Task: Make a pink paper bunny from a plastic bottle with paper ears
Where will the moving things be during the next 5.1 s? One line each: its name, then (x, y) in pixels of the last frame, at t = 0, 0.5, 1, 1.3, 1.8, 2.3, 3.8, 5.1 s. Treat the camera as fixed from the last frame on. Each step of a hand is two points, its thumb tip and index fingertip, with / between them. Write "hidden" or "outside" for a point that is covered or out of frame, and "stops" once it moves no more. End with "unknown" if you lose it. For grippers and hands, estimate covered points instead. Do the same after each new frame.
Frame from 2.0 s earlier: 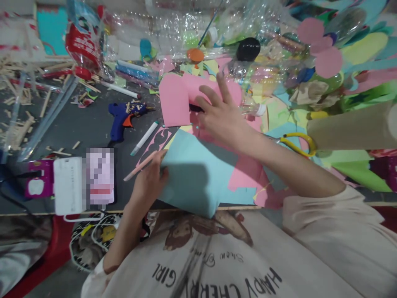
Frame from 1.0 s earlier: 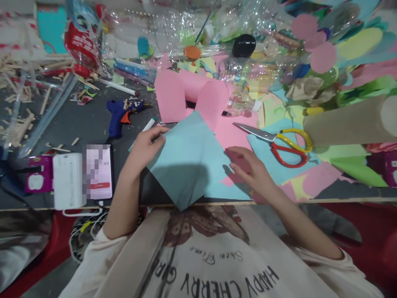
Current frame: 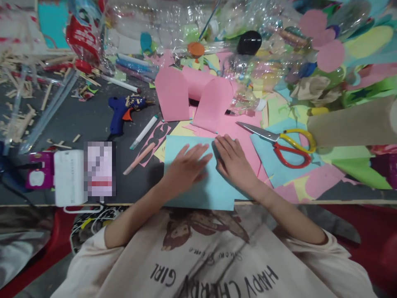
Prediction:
left hand: (206, 171)/(211, 155) (214, 184)/(216, 164) (203, 167)/(205, 148) (202, 166)/(203, 145) (205, 172)/(200, 149) (204, 172)/(199, 148) (200, 172)/(197, 149) (187, 165)/(188, 147)
right hand: (220, 159)/(210, 139) (214, 153)/(205, 140) (216, 160)/(204, 147) (214, 159)/(206, 150) (209, 162)/(203, 149) (209, 161)/(204, 149) (207, 165)/(201, 151) (221, 161)/(216, 149)

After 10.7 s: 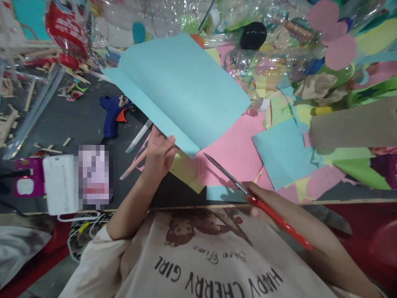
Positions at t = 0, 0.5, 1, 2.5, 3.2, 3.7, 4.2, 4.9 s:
large light blue paper sheet: (181, 93) (187, 92) (194, 95) (201, 99) (203, 101) (210, 102) (216, 104) (208, 104)
scissors with red and yellow handles: (251, 197) (239, 188) (234, 186) hidden (226, 187) (226, 185) (224, 183) (224, 187)
left hand: (176, 136)/(162, 110) (181, 138)/(173, 117) (183, 139)/(180, 124) (190, 144)/(186, 123) (191, 146)/(186, 120) unknown
right hand: (245, 206)/(234, 196) (233, 190)/(228, 194) (228, 192)/(231, 198) unknown

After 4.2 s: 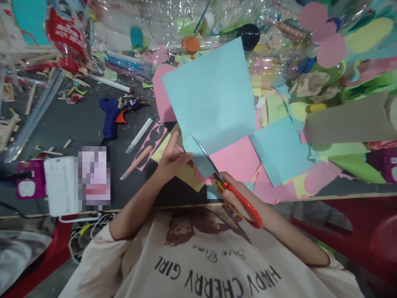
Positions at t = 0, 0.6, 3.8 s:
large light blue paper sheet: (212, 103) (205, 104) (223, 132)
left hand: (194, 152)/(187, 126) (185, 140)/(184, 133) (187, 144)/(188, 139)

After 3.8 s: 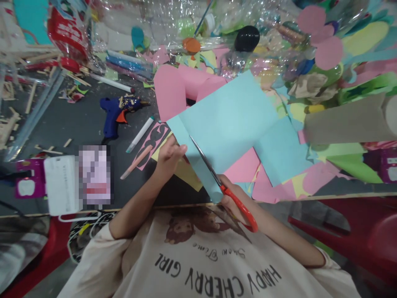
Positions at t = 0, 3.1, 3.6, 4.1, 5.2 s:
large light blue paper sheet: (223, 132) (226, 153) (267, 147) stops
light blue paper strip: hidden (191, 170) (182, 158) (185, 157) (194, 155)
scissors with red and yellow handles: (222, 187) hidden (258, 172) hidden (289, 152)
left hand: (188, 143)/(188, 139) (189, 141)/(181, 127) (171, 133)/(163, 121) (180, 137)/(169, 123) (204, 139)/(194, 137)

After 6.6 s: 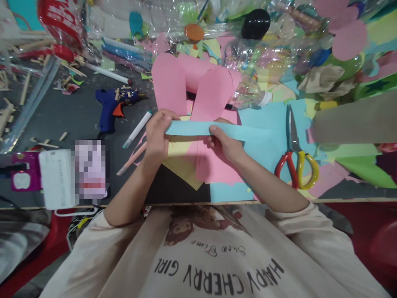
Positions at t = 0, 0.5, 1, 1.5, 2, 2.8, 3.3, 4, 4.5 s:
light blue paper strip: (218, 130) (226, 133) (223, 137) (222, 133) (222, 134) (223, 135) (221, 135) (217, 134) (217, 134)
left hand: (171, 112)/(175, 122) (198, 140)/(194, 124) (207, 147)/(196, 128) (198, 132)/(195, 126) (196, 132)/(196, 131) (200, 134)/(200, 131) (202, 136)/(201, 128) (200, 131)/(196, 130) (198, 131)/(194, 130)
right hand: (209, 124)/(211, 133) (206, 126)/(207, 137) (201, 131)/(201, 140) (210, 127)/(206, 136) (205, 130)/(207, 137) stops

